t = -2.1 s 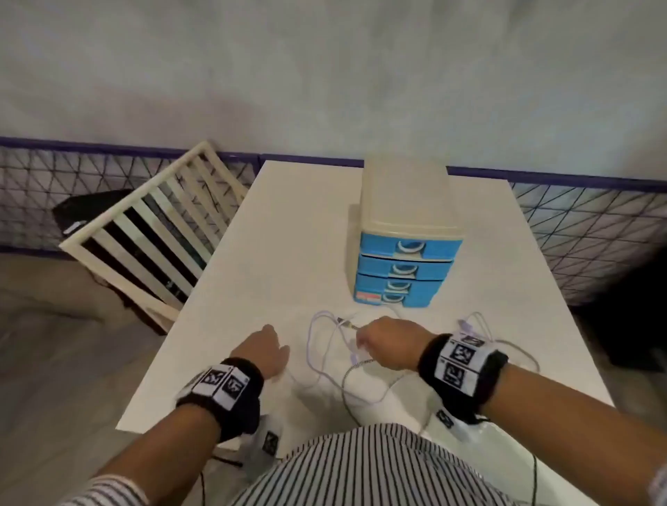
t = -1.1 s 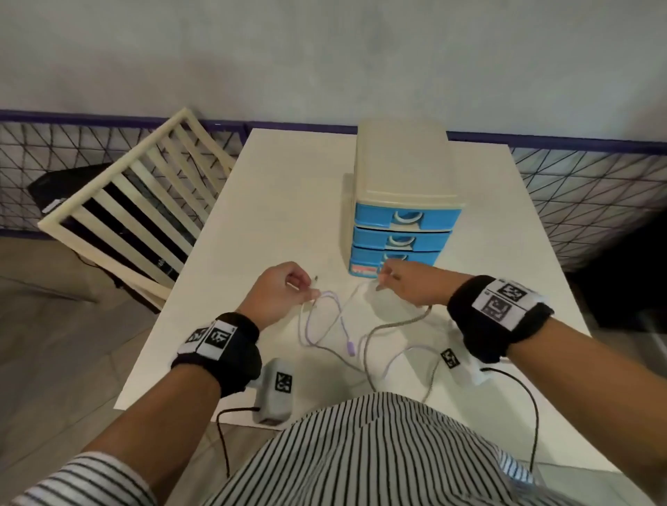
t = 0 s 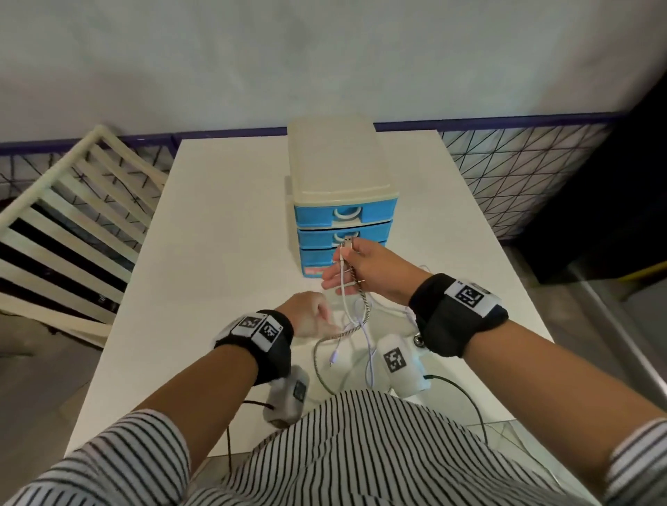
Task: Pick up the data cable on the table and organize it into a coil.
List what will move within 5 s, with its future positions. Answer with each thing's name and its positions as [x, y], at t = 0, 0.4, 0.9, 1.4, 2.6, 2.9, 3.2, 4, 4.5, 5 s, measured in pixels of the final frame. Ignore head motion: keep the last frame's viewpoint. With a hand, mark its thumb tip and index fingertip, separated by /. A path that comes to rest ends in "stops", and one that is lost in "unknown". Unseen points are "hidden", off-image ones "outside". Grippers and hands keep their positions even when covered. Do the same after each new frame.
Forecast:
bunch of purple, white and braided data cables: [356, 311] [369, 313] [338, 297] [339, 298] [342, 289] [351, 293] [351, 284] [358, 290] [360, 304] [356, 291]
left hand: [341, 332]/[327, 320] [320, 328]/[322, 328] [322, 240]/[306, 222] [323, 215]/[320, 209] [265, 289]/[268, 287] [260, 284]/[271, 294] [315, 274]/[312, 236] [328, 263]/[321, 276] [343, 256]/[320, 242] [335, 223]/[331, 261]
right hand: [340, 246]/[334, 257] [346, 241]/[338, 251] [315, 225]/[306, 245] [315, 219]/[301, 229] [367, 184]/[359, 201] [391, 167]/[383, 182] [365, 179]/[353, 193] [357, 193]/[357, 217] [335, 237]/[335, 259] [361, 216]/[362, 241]

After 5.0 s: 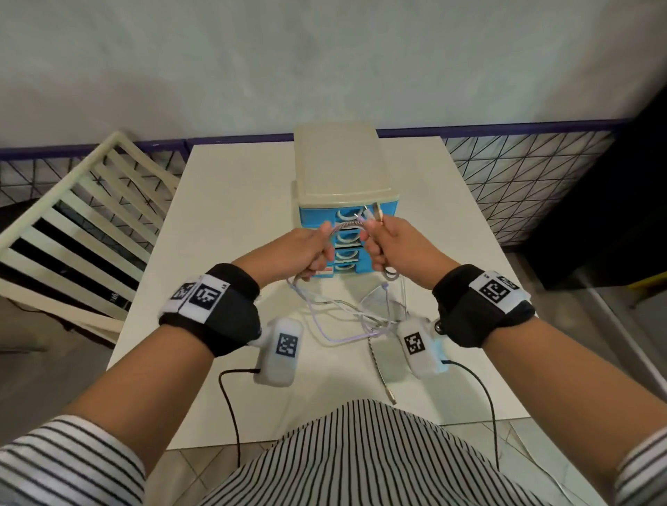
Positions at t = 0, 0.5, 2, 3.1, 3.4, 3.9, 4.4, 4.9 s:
bunch of purple, white and braided data cables: [356, 287] [359, 286] [364, 260] [380, 230] [393, 262] [377, 267] [376, 270] [367, 267]
left hand: [337, 222]/[333, 258] [343, 236]/[346, 262] [330, 281]/[321, 299] [383, 256]/[387, 287] [353, 274]/[349, 289] [368, 258]/[345, 232] [364, 258]/[333, 251] [357, 246]/[360, 269]
right hand: [362, 217]/[363, 240] [344, 211]/[341, 251] [406, 161]/[394, 175] [378, 170]/[368, 195] [390, 186]/[388, 209] [355, 226]/[346, 254] [355, 240]/[353, 257] [368, 206]/[340, 256]

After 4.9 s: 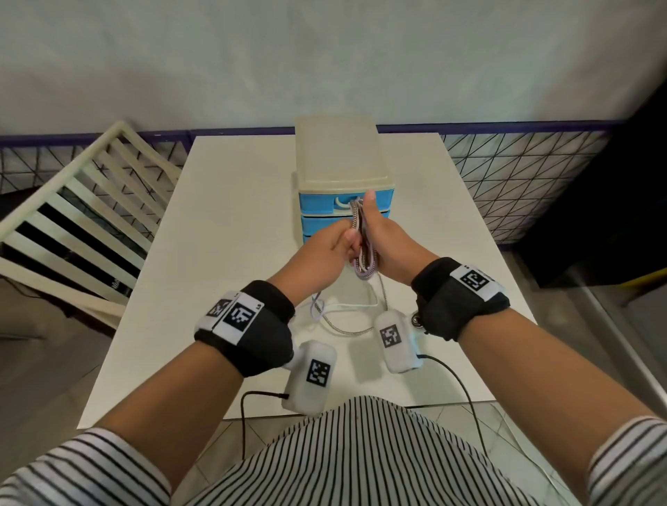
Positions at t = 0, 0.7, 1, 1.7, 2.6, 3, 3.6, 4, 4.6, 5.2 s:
bunch of purple, white and braided data cables: [363, 248] [357, 222] [371, 232] [355, 250] [356, 243] [363, 243] [383, 221] [366, 231] [362, 247] [367, 238]
left hand: [354, 228]/[355, 249] [368, 254]/[366, 280] [338, 257]/[327, 280] [357, 256]/[325, 195] [341, 213]/[344, 235] [361, 231]/[361, 252] [355, 257]/[352, 279] [357, 258]/[337, 223] [362, 265]/[347, 195] [323, 217]/[322, 200]
right hand: [364, 190]/[337, 237] [355, 174]/[353, 197] [370, 173]/[365, 193] [316, 229]/[321, 257] [345, 182]/[332, 229] [341, 200]/[344, 225] [374, 174]/[371, 189] [345, 208]/[343, 225] [331, 243]/[337, 254] [341, 216]/[345, 226]

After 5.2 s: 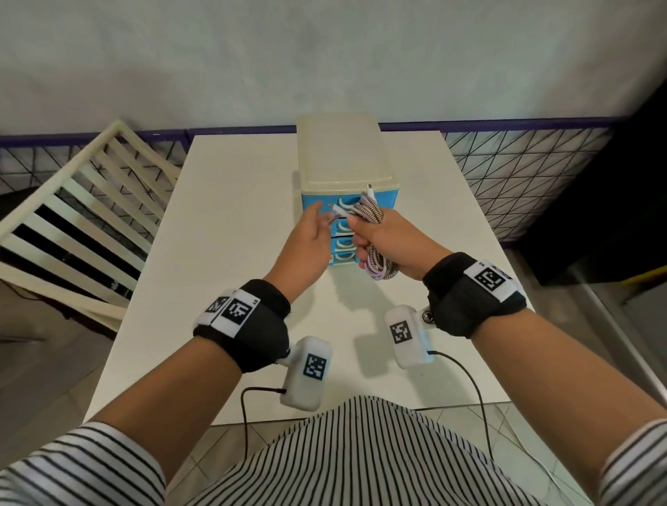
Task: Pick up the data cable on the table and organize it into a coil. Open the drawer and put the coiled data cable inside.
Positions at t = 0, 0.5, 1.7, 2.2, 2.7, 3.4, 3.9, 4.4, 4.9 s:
bunch of purple, white and braided data cables: [372, 240] [374, 261] [342, 217] [356, 248] [376, 197] [350, 214] [346, 210] [349, 208] [353, 209]
blue plastic drawer with white handle: [349, 201] [349, 201] [345, 199] [360, 224] [351, 250] stops
left hand: [327, 219]/[326, 201] [341, 251]/[347, 232] [318, 177]/[323, 179] [316, 213]/[317, 218] [322, 231]/[326, 249] [324, 235]/[322, 255] [323, 230]/[325, 247] [324, 242]/[322, 197] [325, 237]/[331, 216]
right hand: [346, 218]/[350, 229] [337, 267]/[346, 264] [351, 217]/[350, 210] [370, 255]/[365, 248] [385, 210]/[390, 213] [366, 221]/[378, 221] [336, 212]/[356, 220] [328, 224]/[342, 214] [359, 245]/[352, 216]

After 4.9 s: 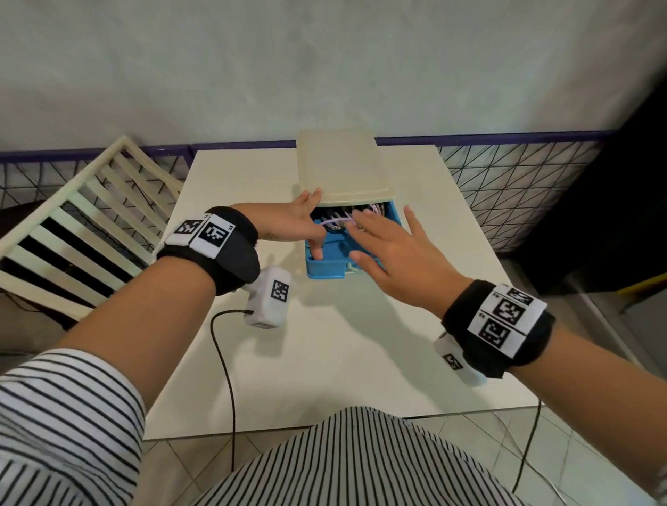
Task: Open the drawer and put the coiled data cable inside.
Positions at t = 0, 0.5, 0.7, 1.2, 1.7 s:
blue plastic drawer with white handle: [344, 257] [352, 253] [349, 245] [346, 220] [347, 214]
left hand: [323, 246]/[329, 226] [337, 269]/[330, 229] [333, 255]/[334, 226] [321, 215]/[328, 198] [315, 218]/[325, 206]
right hand: [357, 253]/[350, 225] [363, 261]/[356, 247] [361, 250]/[358, 242] [360, 212]/[355, 194] [375, 208]/[364, 201]

